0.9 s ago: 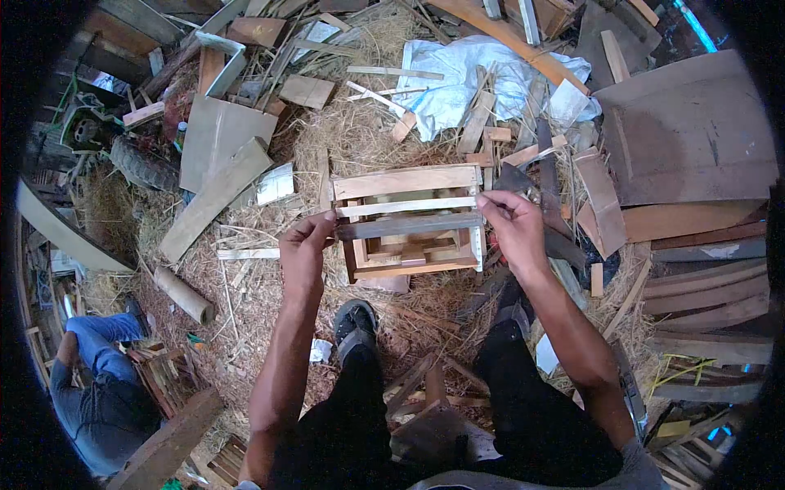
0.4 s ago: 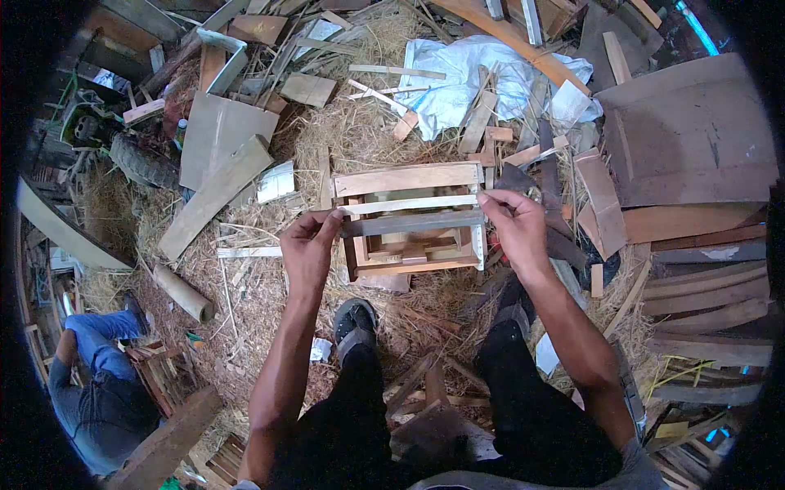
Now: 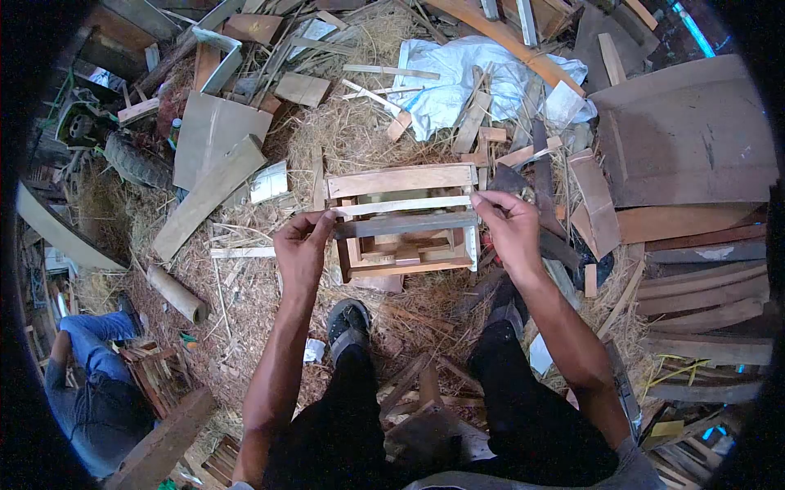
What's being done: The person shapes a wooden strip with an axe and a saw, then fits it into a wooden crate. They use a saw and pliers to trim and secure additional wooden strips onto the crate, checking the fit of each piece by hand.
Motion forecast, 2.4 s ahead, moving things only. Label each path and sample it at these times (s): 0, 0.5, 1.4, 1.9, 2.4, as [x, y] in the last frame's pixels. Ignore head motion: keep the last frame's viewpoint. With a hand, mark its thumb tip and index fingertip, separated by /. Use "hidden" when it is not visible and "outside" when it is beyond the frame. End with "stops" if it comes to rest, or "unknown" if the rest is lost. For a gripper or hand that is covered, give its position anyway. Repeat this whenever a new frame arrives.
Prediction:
left hand: [329, 214]/[333, 218] [329, 213]/[333, 219] [329, 213]/[333, 218] [315, 212]/[321, 208] [512, 225]/[518, 219]
right hand: [475, 199]/[474, 194] [474, 197]/[472, 194] [473, 196]/[472, 192] [481, 196]/[479, 193] [540, 223]/[535, 219]

